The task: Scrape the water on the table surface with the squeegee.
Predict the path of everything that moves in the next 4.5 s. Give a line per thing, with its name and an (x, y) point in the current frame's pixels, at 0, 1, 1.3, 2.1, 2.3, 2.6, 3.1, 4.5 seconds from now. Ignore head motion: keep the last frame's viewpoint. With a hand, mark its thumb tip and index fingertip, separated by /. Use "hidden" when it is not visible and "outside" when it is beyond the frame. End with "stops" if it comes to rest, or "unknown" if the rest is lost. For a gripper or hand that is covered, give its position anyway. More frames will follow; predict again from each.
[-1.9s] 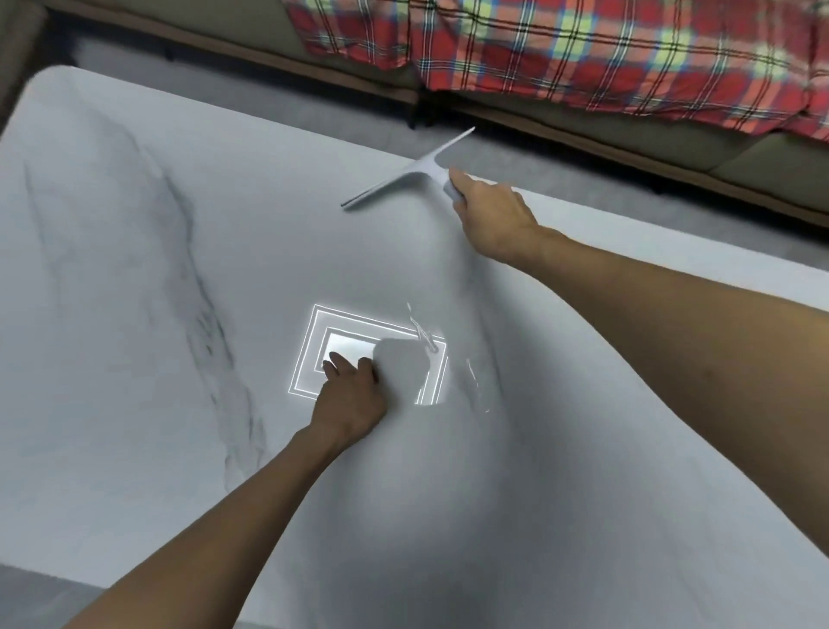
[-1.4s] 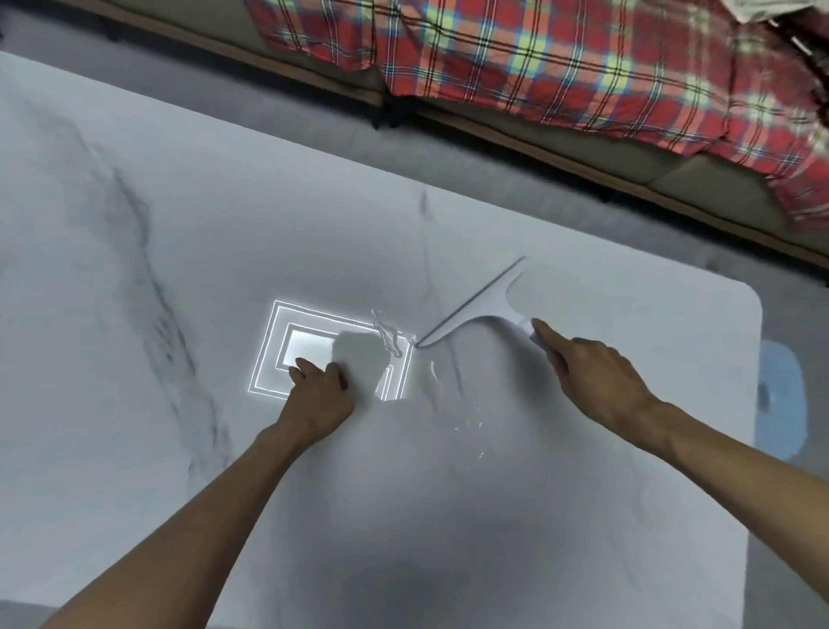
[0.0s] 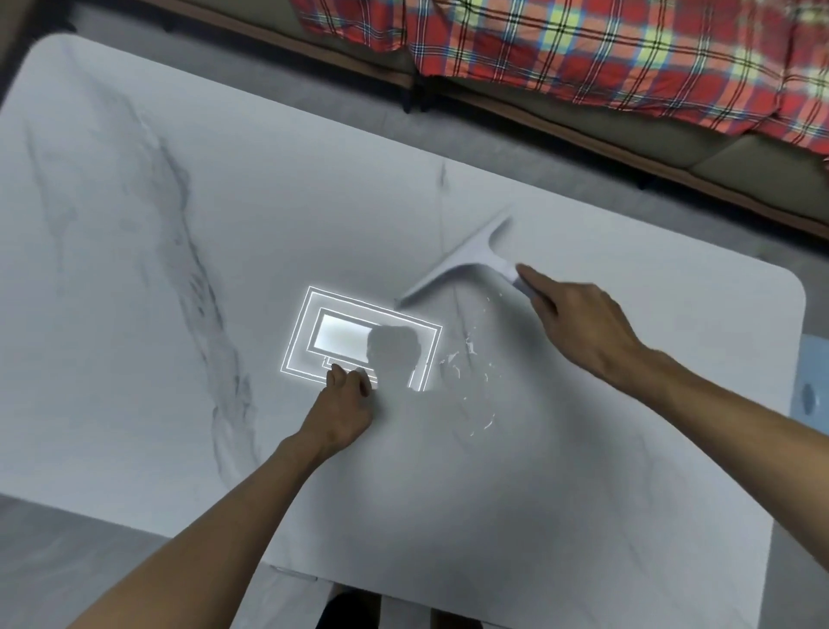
white squeegee: (482, 254) (565, 228) (566, 204) (606, 232) (574, 303) (613, 380) (592, 437) (619, 520)
left hand: (356, 409)/(365, 391) (424, 378)/(426, 372) (426, 367)/(425, 353) (421, 368)/(427, 354) (438, 383)/(436, 376) (433, 449)/(433, 427) (424, 479)/(410, 488) (410, 553)/(410, 548)
right hand: (522, 286)/(509, 262) (606, 253)/(595, 236) (595, 239)/(587, 225) (622, 275)/(614, 264) (608, 353)/(599, 319) (675, 438)/(653, 400) (658, 499)/(641, 459) (700, 580)/(675, 548)

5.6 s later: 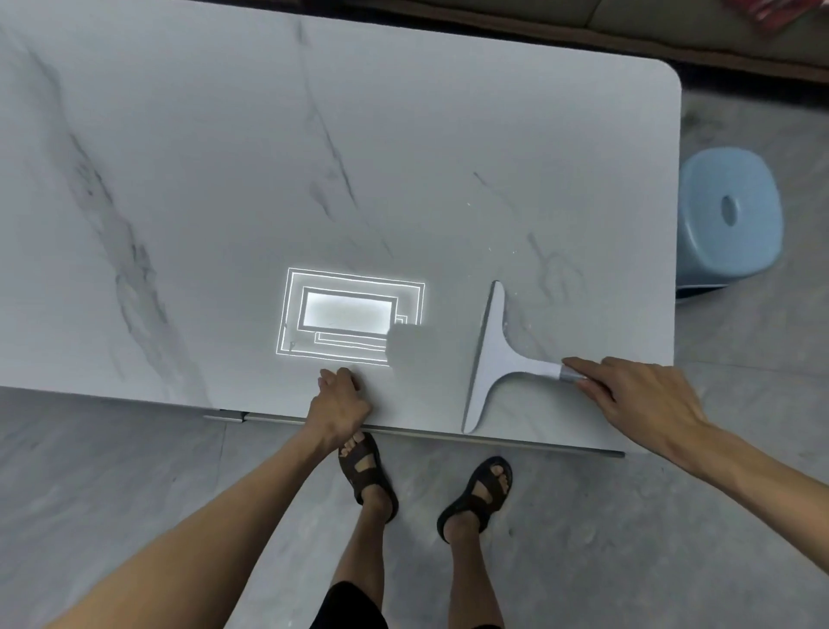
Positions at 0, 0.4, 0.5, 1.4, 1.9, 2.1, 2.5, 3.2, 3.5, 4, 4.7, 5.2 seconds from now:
white squeegee: (504, 361) (403, 401) (447, 394) (331, 397) (495, 318) (562, 296) (584, 151) (489, 53) (544, 145) (497, 109) (610, 51) (620, 184)
left hand: (356, 409)/(354, 392) (353, 411)/(350, 391) (358, 415)/(357, 396) (315, 406)/(305, 394) (391, 393)/(384, 380) (419, 362)/(411, 359) (413, 259)/(410, 276) (415, 216)/(410, 212) (414, 216)/(412, 215) (410, 261)/(419, 250) (472, 239)/(473, 230) (480, 234)/(472, 224)
right hand: (573, 375)/(558, 357) (474, 401)/(462, 395) (514, 397)/(500, 387) (375, 374)/(376, 374) (564, 319)/(547, 318) (634, 306)/(619, 303) (636, 176)/(640, 191) (536, 101)/(523, 72) (603, 187)/(585, 152) (545, 157)/(528, 124) (632, 86)/(626, 72) (669, 226)/(657, 190)

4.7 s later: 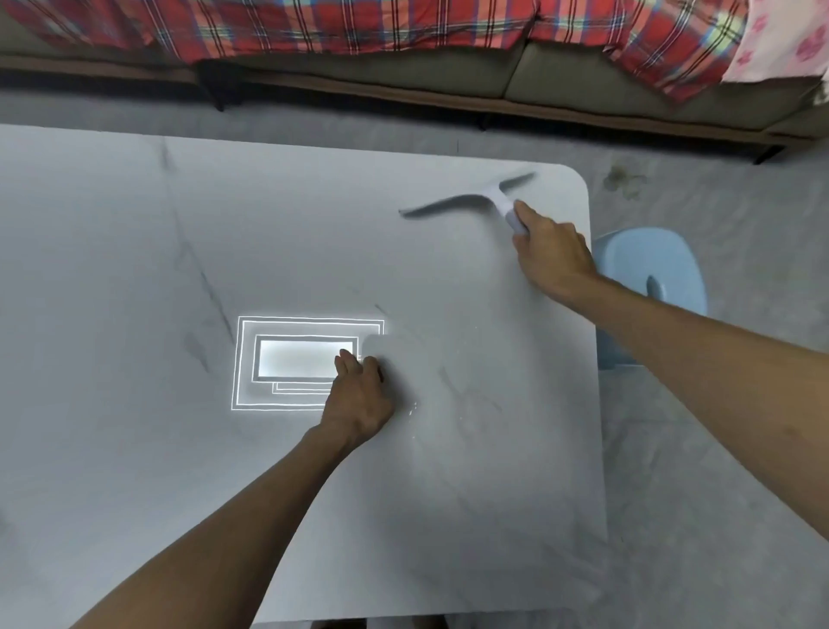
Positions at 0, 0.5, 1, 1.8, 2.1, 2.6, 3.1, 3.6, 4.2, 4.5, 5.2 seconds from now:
white squeegee: (495, 195) (518, 341) (559, 225) (543, 247) (523, 356) (524, 463) outside (477, 558) (375, 591) (409, 471) (489, 336)
left hand: (369, 397)/(374, 376) (378, 388)/(375, 365) (390, 392)/(379, 368) (382, 396)/(376, 374) (377, 415)/(365, 413) (363, 553)/(349, 555) outside outside/(366, 598) (315, 592)/(313, 583) (345, 523)/(349, 534) (405, 483)/(395, 472)
right hand: (521, 233)/(516, 213) (571, 397)/(556, 351) (574, 279)/(579, 248) (548, 304)/(557, 269) (546, 435)/(546, 386) (570, 531)/(563, 476) outside/(337, 628) (559, 566)/(525, 534) (440, 568)/(411, 545) (492, 466)/(464, 446) (533, 381)/(521, 343)

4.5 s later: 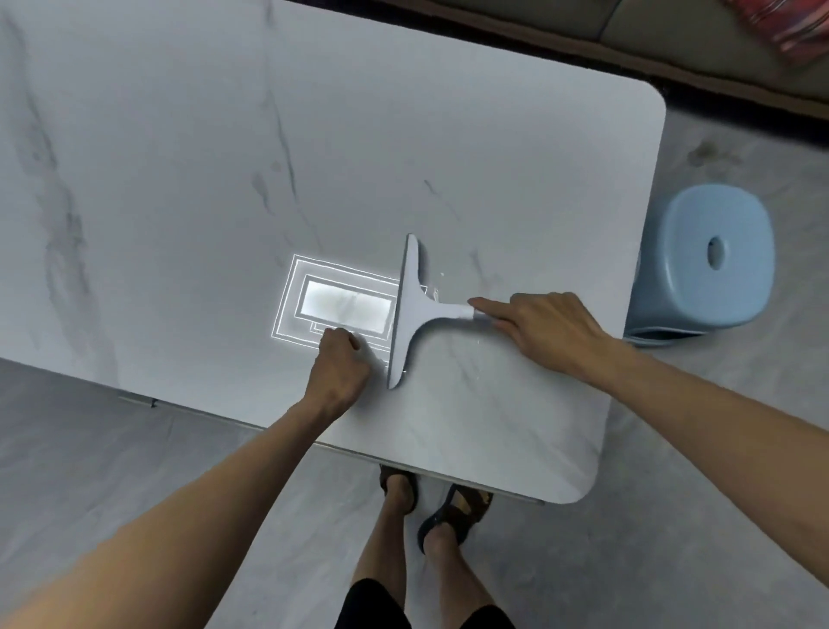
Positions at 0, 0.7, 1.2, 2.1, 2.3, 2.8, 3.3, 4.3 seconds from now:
white squeegee: (424, 309) (527, 198) (584, 329) (637, 400) (564, 384) (326, 434) (435, 372) (670, 449)
left hand: (356, 349)/(358, 356) (417, 340)/(410, 333) (420, 356)/(415, 346) (473, 483)/(466, 462) (436, 473)/(431, 467) (299, 491)/(291, 474) (371, 465)/(377, 451) (474, 502)/(479, 482)
right hand: (502, 317)/(480, 299) (561, 247)/(557, 213) (628, 384)/(620, 344) (678, 446)/(650, 396) (613, 420)/(589, 378) (374, 421)/(365, 401) (497, 390)/(482, 370) (753, 500)/(728, 460)

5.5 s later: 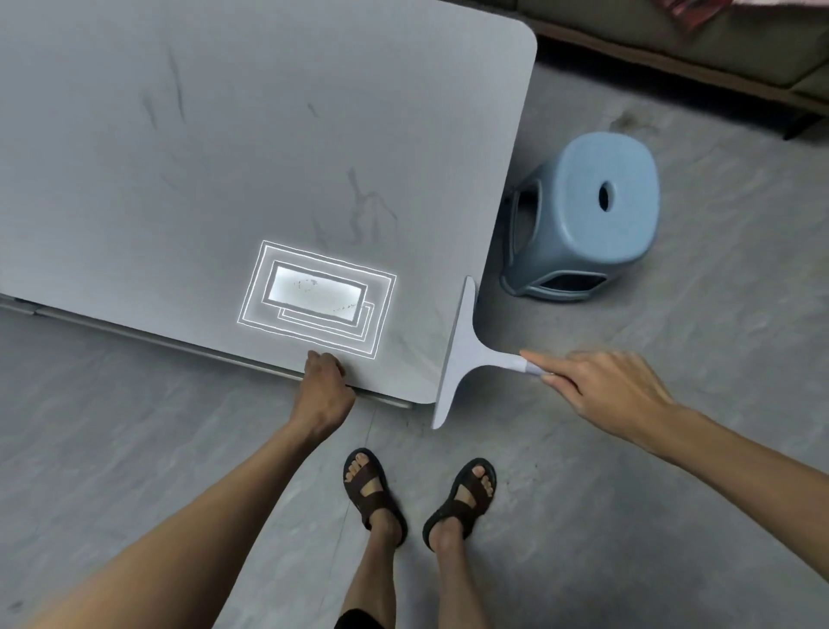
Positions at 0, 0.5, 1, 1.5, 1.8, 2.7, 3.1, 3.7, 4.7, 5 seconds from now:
white squeegee: (475, 354) (434, 347) (168, 334) (295, 299) (442, 311) (490, 342) (457, 355) (461, 339) (537, 323) (614, 279)
left hand: (336, 392)/(342, 374) (311, 375)/(312, 360) (160, 376)/(152, 360) (244, 361)/(244, 340) (323, 372)/(330, 351) (378, 389)/(378, 377) (392, 393)/(390, 380) (364, 376)/(361, 368) (394, 365)/(394, 351) (450, 341)/(461, 338)
right hand: (542, 376)/(519, 347) (484, 358)/(464, 330) (208, 324)/(215, 321) (362, 305)/(350, 291) (506, 337)/(489, 313) (561, 359)/(540, 337) (523, 358)/(498, 337) (518, 332)/(489, 318) (602, 351)/(589, 330) (592, 335)/(583, 346)

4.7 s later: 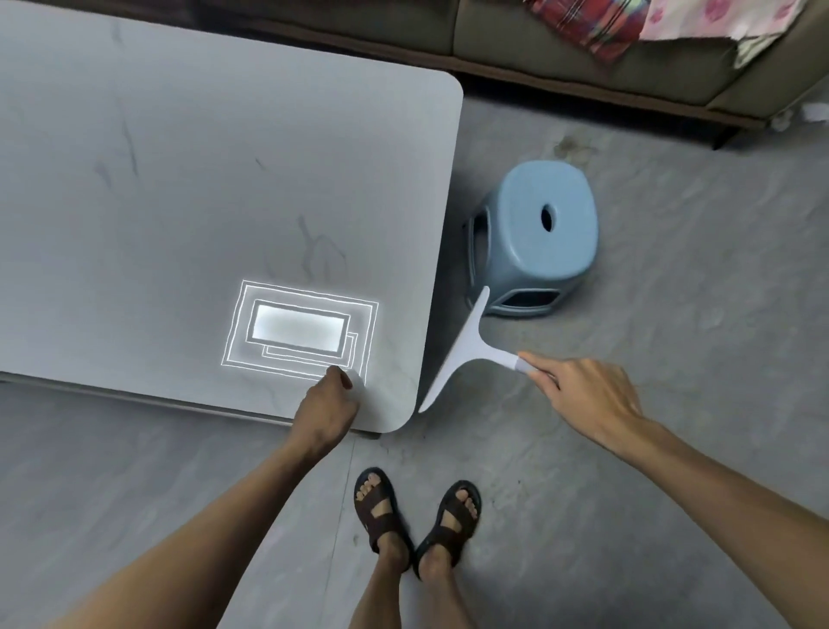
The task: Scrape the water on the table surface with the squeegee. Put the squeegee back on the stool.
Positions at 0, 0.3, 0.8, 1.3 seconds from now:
white squeegee: (474, 346) (534, 300) (572, 204) (562, 187)
left hand: (345, 399)/(346, 385) (391, 372)/(403, 367) (552, 293)/(541, 300) (560, 266)/(551, 263)
right hand: (533, 367)/(522, 349) (522, 353)/(513, 364) (549, 256)/(554, 258) (557, 232)/(556, 237)

